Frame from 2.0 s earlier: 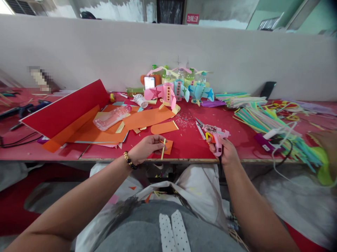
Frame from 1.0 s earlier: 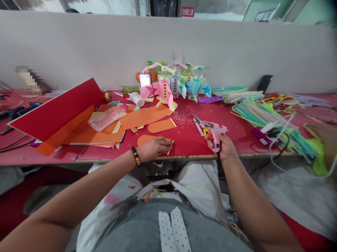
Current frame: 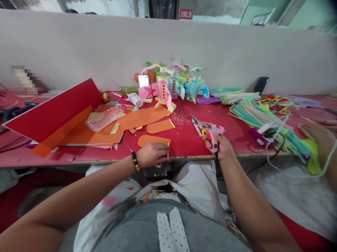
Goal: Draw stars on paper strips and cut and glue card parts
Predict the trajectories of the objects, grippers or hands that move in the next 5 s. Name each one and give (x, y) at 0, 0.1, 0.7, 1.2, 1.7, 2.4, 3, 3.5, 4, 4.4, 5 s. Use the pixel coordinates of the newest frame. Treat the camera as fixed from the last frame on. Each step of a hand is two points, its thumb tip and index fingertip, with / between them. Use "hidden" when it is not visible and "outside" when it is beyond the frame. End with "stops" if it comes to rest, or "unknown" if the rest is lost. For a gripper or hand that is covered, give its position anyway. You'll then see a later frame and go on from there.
pink hot glue gun: (212, 133) (212, 133) (212, 133) (212, 134) (212, 133) (211, 134) (195, 136) (189, 136) (188, 136) (186, 136) (185, 134)
narrow yellow paper strip: (168, 149) (168, 148) (168, 143) stops
left hand: (169, 159)/(170, 153) (168, 158)/(170, 153) (166, 152)/(170, 152) (167, 150)/(170, 148) stops
right hand: (214, 134)/(208, 135) (214, 134)/(208, 135) (214, 134)/(208, 135) (213, 135)/(208, 136) (213, 134)/(208, 136) (212, 134)/(207, 136) (192, 138)/(191, 144) (185, 139)/(187, 145) (184, 139)/(185, 143) (183, 141)/(188, 145) (181, 139)/(185, 141)

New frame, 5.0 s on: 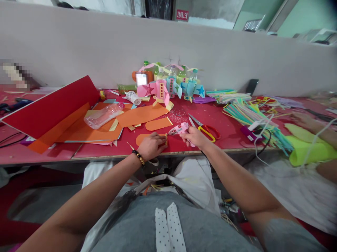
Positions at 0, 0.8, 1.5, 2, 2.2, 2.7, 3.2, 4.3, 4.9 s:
pink hot glue gun: (182, 130) (183, 136) (186, 137) (203, 132) stops
right hand: (179, 135)/(183, 137) (182, 143)/(185, 144) (184, 144)/(188, 145) (203, 134)/(203, 138) stops

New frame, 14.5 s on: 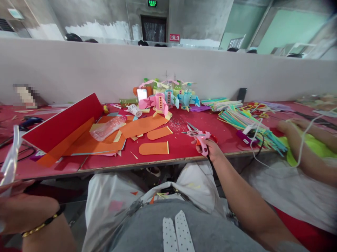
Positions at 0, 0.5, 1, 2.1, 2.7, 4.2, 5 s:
pink hot glue gun: (201, 138) (202, 138) (202, 137) (203, 137) (202, 136) (217, 130) (219, 130)
bunch of translucent glue sticks: hidden (129, 136) (150, 116) (171, 115) (187, 107) (180, 128) (169, 119)
right hand: (202, 139)/(197, 142) (202, 139)/(196, 142) (202, 139)/(196, 142) (203, 138)/(196, 142) (203, 139)/(198, 140) (220, 129)/(211, 130) (222, 131)/(213, 131)

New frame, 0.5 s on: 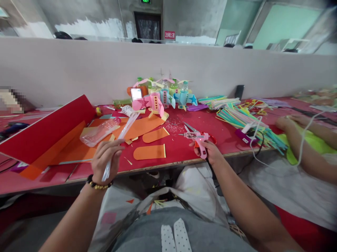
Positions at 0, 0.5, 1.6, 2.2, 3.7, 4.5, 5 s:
pink hot glue gun: (200, 140) (200, 139) (201, 139) (200, 138) (215, 131) stops
bunch of translucent glue sticks: (119, 142) (144, 117) (167, 116) (183, 108) (176, 129) (166, 119) (167, 119)
left hand: (119, 151)/(124, 150) (148, 121)/(148, 123) (164, 113)/(163, 114) (174, 111)/(181, 103) (182, 116)/(182, 115) (159, 117)/(162, 118) (161, 117)/(162, 118)
right hand: (200, 141)/(194, 145) (200, 141)/(193, 145) (201, 140)/(193, 144) (201, 141)/(196, 142) (218, 130)/(209, 131) stops

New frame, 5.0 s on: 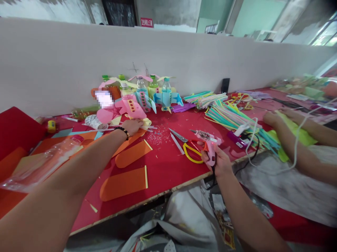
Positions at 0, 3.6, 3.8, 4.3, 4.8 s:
bunch of translucent glue sticks: (148, 128) (167, 129) stops
left hand: (140, 126)/(142, 126) (122, 100)/(119, 101) (126, 103)/(122, 104) (124, 104)/(113, 97) (89, 116)/(81, 105)

